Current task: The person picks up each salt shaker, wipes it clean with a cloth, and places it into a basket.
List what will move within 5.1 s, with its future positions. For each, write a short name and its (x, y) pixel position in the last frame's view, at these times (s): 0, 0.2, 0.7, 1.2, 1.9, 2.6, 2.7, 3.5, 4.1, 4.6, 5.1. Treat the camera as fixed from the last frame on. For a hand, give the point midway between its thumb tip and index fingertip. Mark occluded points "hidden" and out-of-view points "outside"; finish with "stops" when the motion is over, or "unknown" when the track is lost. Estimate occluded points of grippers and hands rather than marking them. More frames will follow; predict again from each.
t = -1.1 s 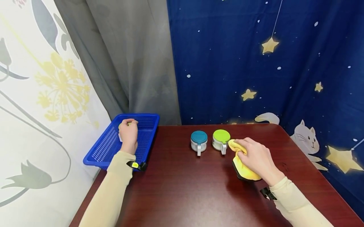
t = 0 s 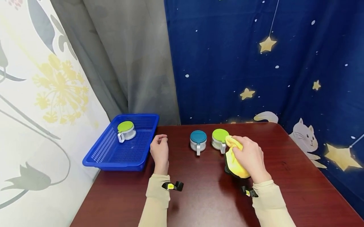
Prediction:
yellow cleaning cloth: (234, 161) (231, 162) (222, 164) (219, 165) (213, 166) (211, 165) (211, 166) (209, 167) (213, 175) (213, 168) (210, 166)
left hand: (163, 137) (172, 140) (189, 146) (195, 145) (201, 144) (197, 148) (197, 148) (195, 147) (195, 145) (193, 147) (192, 148)
right hand: (230, 142) (227, 143) (218, 145) (215, 147) (209, 149) (206, 147) (206, 147) (205, 152) (208, 157) (210, 150) (207, 150)

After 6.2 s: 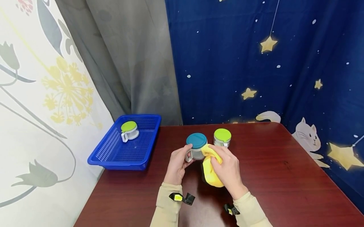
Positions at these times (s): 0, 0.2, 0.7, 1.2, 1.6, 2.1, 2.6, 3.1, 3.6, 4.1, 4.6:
left hand: (188, 150) (187, 151) (186, 150) (181, 147) (180, 148) (182, 148) (181, 148) (181, 147) (184, 151) stops
right hand: (207, 152) (207, 150) (206, 151) (204, 158) (204, 158) (206, 149) (206, 151) (208, 155) (210, 146) (209, 146) (208, 152)

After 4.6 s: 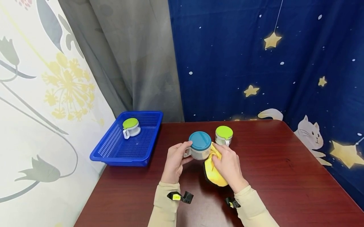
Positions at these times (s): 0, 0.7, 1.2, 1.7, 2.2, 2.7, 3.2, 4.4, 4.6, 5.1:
yellow cleaning cloth: (213, 168) (217, 160) (217, 159) (215, 167) (215, 166) (218, 160) (221, 162) (223, 159) (222, 160) (223, 171)
salt shaker with teal lid: (200, 145) (201, 148) (200, 148) (198, 148) (197, 148) (198, 152) (200, 155) stops
right hand: (210, 149) (212, 141) (211, 141) (207, 149) (208, 148) (209, 142) (206, 145) (206, 143) (206, 144) (205, 155)

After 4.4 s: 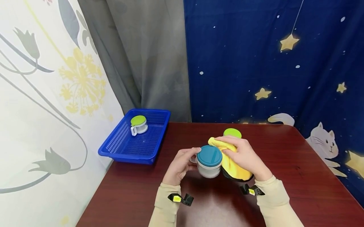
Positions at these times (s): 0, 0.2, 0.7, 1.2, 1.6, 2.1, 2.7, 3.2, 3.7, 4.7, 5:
yellow cleaning cloth: (232, 163) (232, 164) (232, 174) (227, 174) (224, 173) (226, 170) (216, 168) (227, 160) (221, 166) (223, 157) (220, 160)
salt shaker with teal lid: (209, 161) (210, 162) (208, 159) (205, 151) (202, 145) (206, 146) (206, 144) (209, 149) (206, 149) (207, 152) (206, 152)
left hand: (198, 153) (199, 153) (197, 151) (194, 145) (190, 146) (195, 150) (198, 152) (198, 152) (198, 154) stops
right hand: (216, 146) (215, 147) (214, 157) (214, 153) (215, 152) (219, 148) (207, 150) (218, 142) (208, 147) (211, 139) (207, 143)

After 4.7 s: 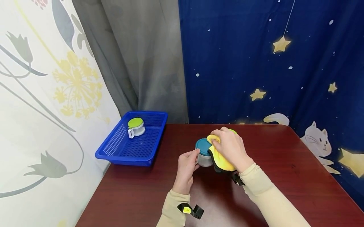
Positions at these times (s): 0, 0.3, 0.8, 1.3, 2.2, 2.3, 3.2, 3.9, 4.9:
yellow cleaning cloth: (220, 156) (217, 159) (215, 166) (214, 161) (218, 154) (219, 154) (221, 160) (234, 158) (251, 166)
salt shaker with teal lid: (204, 152) (203, 152) (203, 153) (203, 155) (202, 152) (201, 151) (194, 136) (173, 122) (152, 117)
left hand: (195, 155) (195, 156) (198, 158) (198, 158) (193, 155) (192, 154) (181, 136) (161, 121) (140, 115)
right hand: (208, 139) (204, 143) (198, 148) (199, 145) (206, 138) (206, 138) (206, 141) (221, 139) (239, 147)

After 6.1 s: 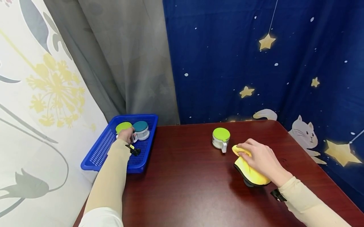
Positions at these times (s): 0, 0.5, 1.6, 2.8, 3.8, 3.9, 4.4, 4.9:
yellow cleaning cloth: (249, 169) (249, 170) (251, 172) (250, 177) (248, 178) (246, 177) (234, 168) (227, 172)
salt shaker with green lid: (221, 138) (221, 138) (221, 138) (222, 139) (223, 143) (223, 144) (224, 149) (226, 152)
left hand: (130, 131) (130, 132) (176, 129) (219, 144) (220, 143) (219, 143) (216, 147) (212, 148)
right hand: (235, 151) (235, 152) (238, 154) (238, 158) (235, 160) (234, 159) (223, 152) (217, 157)

